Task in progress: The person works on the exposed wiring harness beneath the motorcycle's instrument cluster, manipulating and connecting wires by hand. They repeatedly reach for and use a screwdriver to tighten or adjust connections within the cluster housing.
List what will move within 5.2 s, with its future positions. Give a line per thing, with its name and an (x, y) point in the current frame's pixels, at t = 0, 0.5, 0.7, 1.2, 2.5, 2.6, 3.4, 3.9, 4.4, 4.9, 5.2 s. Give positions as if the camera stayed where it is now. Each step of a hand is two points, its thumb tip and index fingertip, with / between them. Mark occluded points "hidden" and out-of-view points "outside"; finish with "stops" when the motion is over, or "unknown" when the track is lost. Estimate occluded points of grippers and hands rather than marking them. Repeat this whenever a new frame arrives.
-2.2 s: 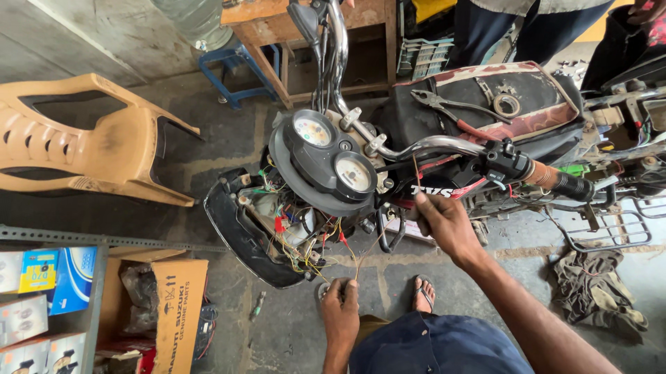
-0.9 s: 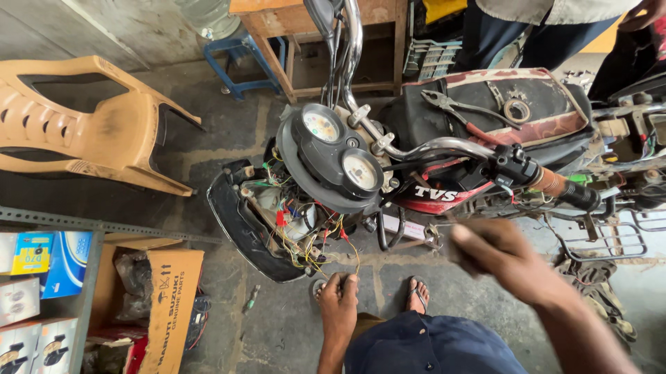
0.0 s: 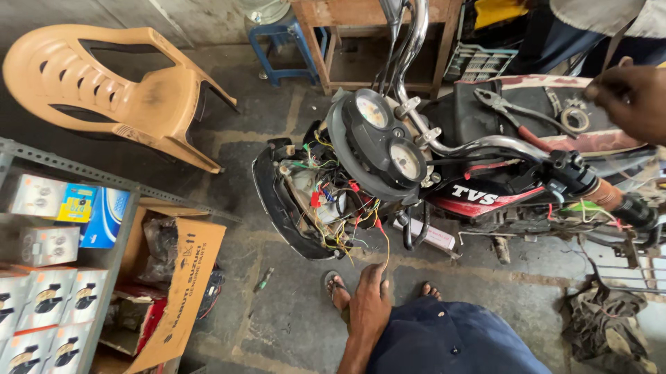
multicolored wiring harness with connectors: (341, 213) (344, 212) (345, 209) (337, 203) (319, 199) (321, 199) (338, 223) (333, 224) stops
thin test wire with small bulb: (612, 57) (617, 101) (623, 102) (613, 112) hidden hidden hidden hidden hidden hidden hidden
left hand: (386, 282)/(382, 262) (378, 272)/(375, 257) (363, 247)/(360, 237) (371, 226)/(368, 221) (292, 172)/(297, 166) (294, 168)/(299, 162) (345, 216)/(350, 207) (337, 212)/(341, 203) (332, 219)/(336, 208) (331, 228)/(345, 215) (330, 225)/(342, 214)
right hand: (584, 96)/(589, 96) (568, 154)/(574, 140) (573, 158)/(573, 128) (537, 245)/(544, 243) (368, 250)/(376, 244) (358, 240)/(364, 236) (339, 232)/(345, 227) (337, 235)/(339, 229) (338, 238)/(354, 226) (333, 240)/(347, 227) (349, 244)/(356, 230)

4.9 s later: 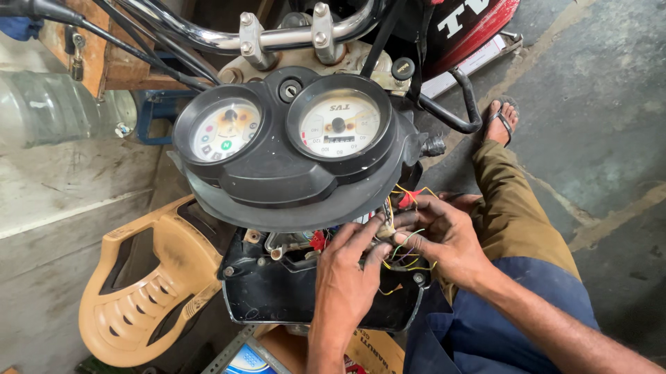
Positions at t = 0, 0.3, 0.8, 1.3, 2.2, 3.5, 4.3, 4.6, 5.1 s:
multicolored wiring harness with connectors: (385, 234) (385, 236) (382, 234) (377, 235) (376, 242) (321, 225) (354, 195) (365, 178) (333, 255)
left hand: (386, 247)/(379, 215) (380, 246)/(376, 217) (379, 244)/(369, 221) (375, 241)/(365, 216) (371, 236)/(362, 210) (378, 231)/(371, 200) (450, 191)/(440, 182) (447, 164)/(446, 176) (412, 312)/(402, 298)
right hand: (404, 239)/(399, 207) (424, 228)/(410, 202) (417, 210)/(408, 210) (417, 220)/(393, 198) (415, 228)/(377, 209) (412, 213)/(393, 199) (470, 151)/(463, 143) (486, 115)/(484, 106) (505, 164)/(500, 157)

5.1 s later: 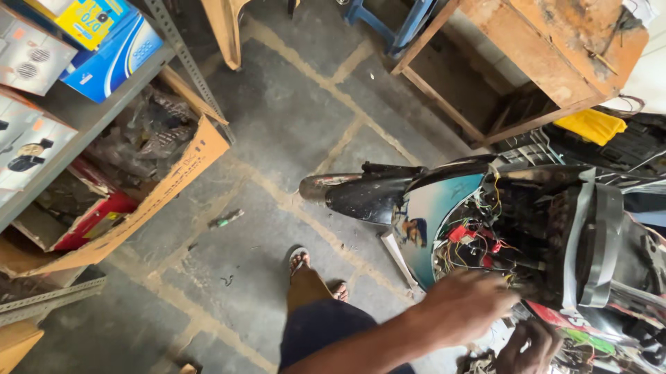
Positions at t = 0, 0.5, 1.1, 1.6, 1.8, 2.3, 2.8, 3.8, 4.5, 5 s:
multicolored wiring harness with connectors: (473, 244) (473, 244) (473, 244) (473, 244) (473, 244) (473, 244) (472, 209) (458, 211) (451, 212) (449, 211)
left hand: (492, 308)/(500, 299) (295, 237)/(295, 232) (323, 243)/(320, 232) (326, 263)/(327, 254) (315, 232)/(316, 220) (434, 117)/(444, 105) (484, 183)/(477, 185) (461, 180)/(461, 181) (448, 184)/(457, 176) (457, 184)/(462, 179)
right hand: (521, 319)/(527, 317) (425, 326)/(431, 323) (380, 295)/(406, 271) (387, 293)/(409, 276) (372, 285)/(383, 278) (535, 285)/(535, 290) (473, 217)/(478, 219) (478, 199)/(486, 203) (469, 195)/(476, 199) (459, 196)/(467, 200)

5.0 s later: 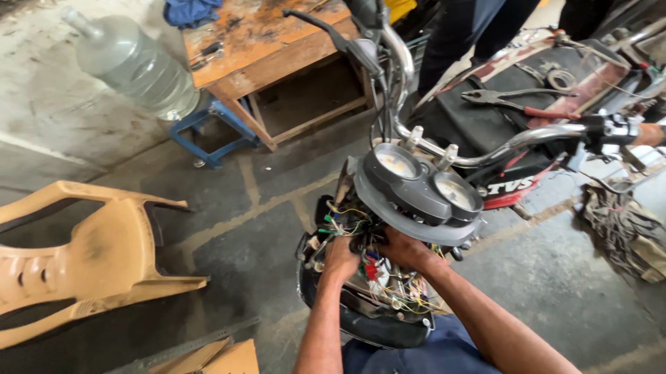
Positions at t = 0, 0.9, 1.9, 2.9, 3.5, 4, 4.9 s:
left hand: (355, 252)/(357, 240) (360, 251)/(353, 242) (362, 251)/(352, 238) (356, 256)/(353, 240) (353, 255)/(350, 243) (355, 251)/(352, 244) (383, 325)/(385, 283)
right hand: (371, 248)/(383, 236) (373, 248)/(384, 245) (374, 247)/(380, 242) (373, 252)/(383, 248) (376, 237)/(380, 228) (415, 269)/(416, 250) (409, 326)/(415, 304)

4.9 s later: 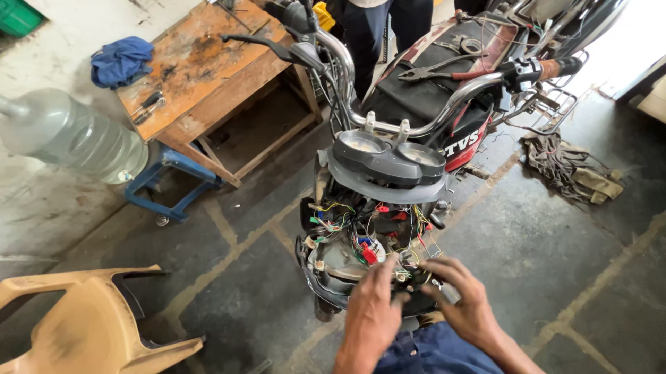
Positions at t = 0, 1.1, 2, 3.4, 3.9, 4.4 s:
multicolored wiring harness with connectors: (375, 241) (404, 234) (401, 239) (393, 238) (396, 246) (406, 234)
left hand: (403, 294)/(392, 254) (385, 252)/(352, 238) (359, 260)/(363, 251) (340, 239)/(341, 235) (349, 236)/(353, 240) (352, 252)/(355, 246)
right hand: (427, 288)/(425, 265) (471, 242)/(457, 218) (466, 224)/(447, 207) (482, 209)/(464, 204) (478, 219)/(461, 214) (474, 267)/(456, 258)

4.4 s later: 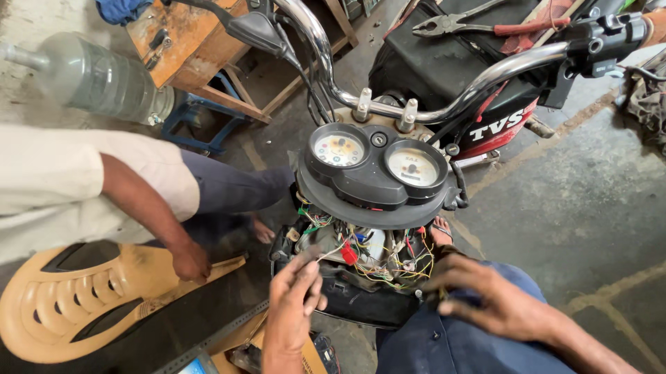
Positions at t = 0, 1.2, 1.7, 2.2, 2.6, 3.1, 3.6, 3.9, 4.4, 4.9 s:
multicolored wiring harness with connectors: (373, 255) (370, 256) (368, 255) (364, 256) (364, 255) (367, 257) (357, 260) (357, 260) (366, 262) (360, 257)
left hand: (313, 266)/(323, 253) (336, 276)/(321, 267) (334, 242)/(327, 240) (310, 235)/(311, 229) (310, 232)/(308, 222) (342, 266)/(305, 242) (332, 278)/(313, 254) (321, 273)/(306, 253) (368, 301)/(312, 259) (316, 292)/(309, 277)
right hand: (444, 307)/(429, 288) (393, 327)/(385, 319) (395, 331)/(386, 319) (401, 325)/(390, 311) (456, 274)/(438, 254) (461, 246)/(456, 229) (378, 316)/(377, 288) (386, 306)/(374, 290) (448, 271)/(449, 257) (460, 268)/(448, 244)

